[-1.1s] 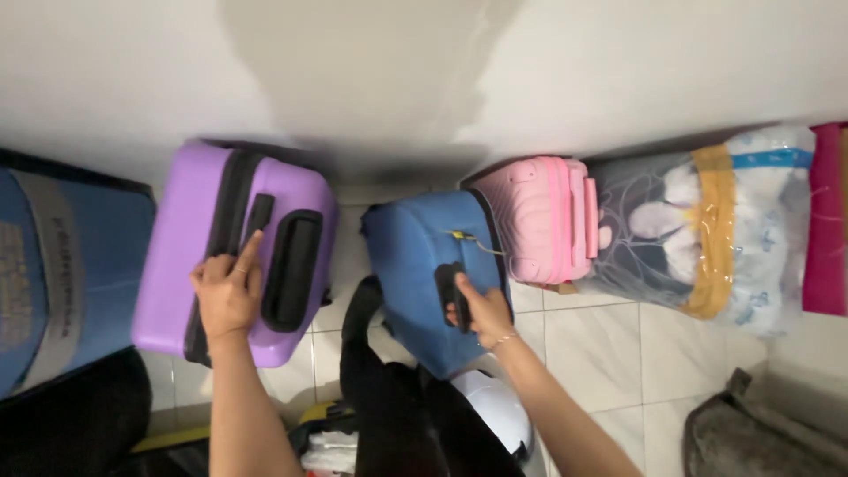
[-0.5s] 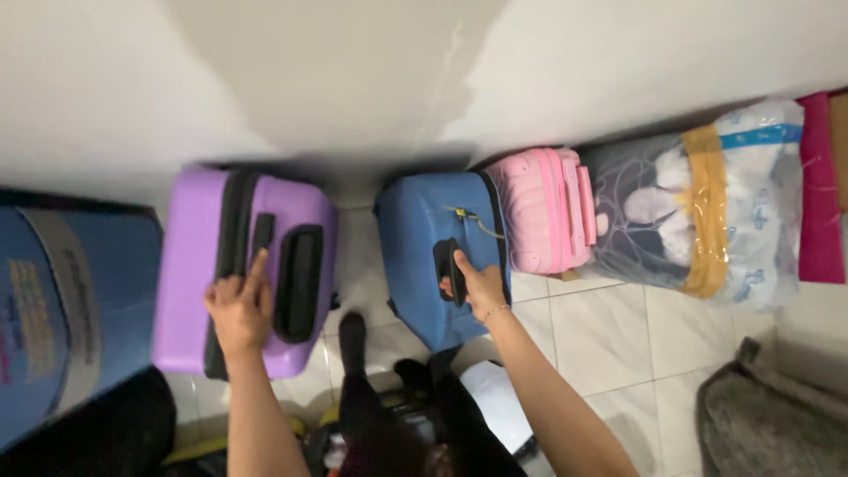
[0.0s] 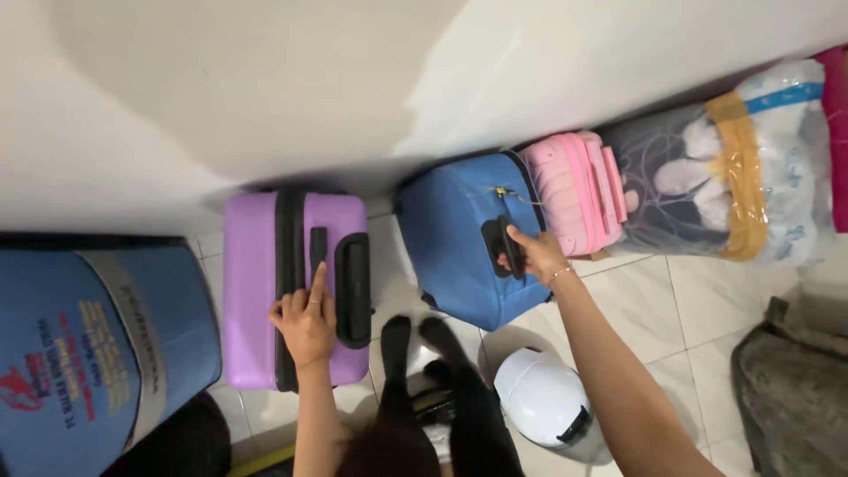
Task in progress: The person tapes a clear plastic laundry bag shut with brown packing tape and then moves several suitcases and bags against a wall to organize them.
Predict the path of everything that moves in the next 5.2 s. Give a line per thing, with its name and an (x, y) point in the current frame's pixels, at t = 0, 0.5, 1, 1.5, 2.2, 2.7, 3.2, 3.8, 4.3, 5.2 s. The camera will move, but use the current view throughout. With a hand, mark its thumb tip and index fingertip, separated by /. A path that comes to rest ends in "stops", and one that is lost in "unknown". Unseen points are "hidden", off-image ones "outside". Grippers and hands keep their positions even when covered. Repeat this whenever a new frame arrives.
small blue fabric suitcase: (473, 238) (466, 235) (453, 226) (453, 226) (453, 226) (489, 216) (523, 208) (523, 193) stops
purple hard-shell suitcase: (295, 288) (295, 288) (295, 288) (316, 288) (408, 259) (406, 254) (417, 248) (424, 249) (428, 243) (435, 234)
left hand: (324, 290)/(322, 266) (323, 287)/(320, 263) (332, 280)/(328, 255) (274, 307)/(246, 306) (387, 301)/(355, 296) (384, 296)/(351, 285) (395, 281)/(348, 226) (468, 268)/(464, 251) (471, 271)/(466, 259) (471, 237)/(483, 217)
right hand: (511, 224)/(517, 240) (499, 235)/(519, 244) (428, 256)/(440, 253) (365, 277)/(386, 274) (461, 235)/(464, 236) (506, 220)/(530, 219) (504, 213)/(504, 229) (507, 213)/(509, 230) (516, 212)/(517, 235) (480, 209)/(492, 208)

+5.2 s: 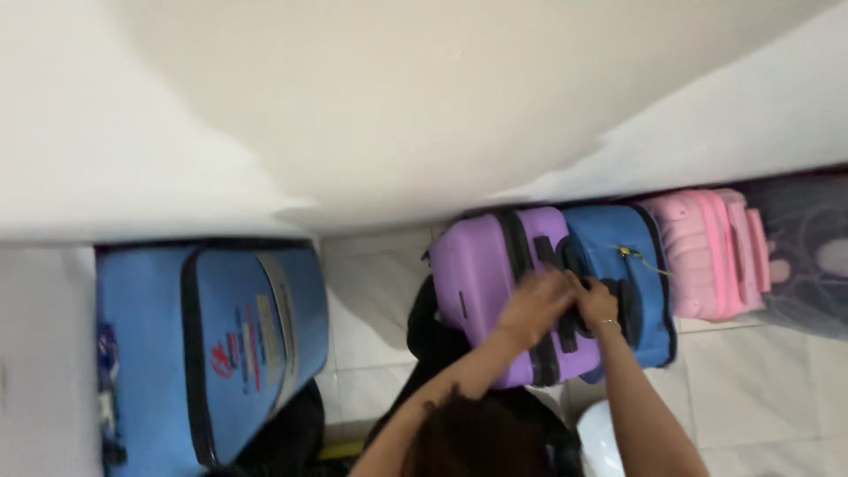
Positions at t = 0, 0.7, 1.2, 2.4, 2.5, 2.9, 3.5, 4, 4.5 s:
purple hard-shell suitcase: (514, 294) (509, 297) (515, 295) (503, 276) (502, 276) (498, 278) (501, 274) stops
left hand: (553, 309)/(568, 291) (488, 322)/(444, 274) (487, 324)/(444, 278) (493, 299)/(450, 291) (492, 299)/(451, 290) (479, 301)/(442, 296) (484, 292)/(447, 291) (482, 292)/(445, 290) (478, 295)/(442, 284)
right hand: (563, 276)/(575, 273) (558, 271)/(573, 275) (559, 266)/(586, 265) (560, 250)/(579, 251) (561, 250)/(578, 256) (542, 250)/(562, 259) (544, 247)/(562, 257) (543, 250)/(561, 255) (541, 253)/(562, 257)

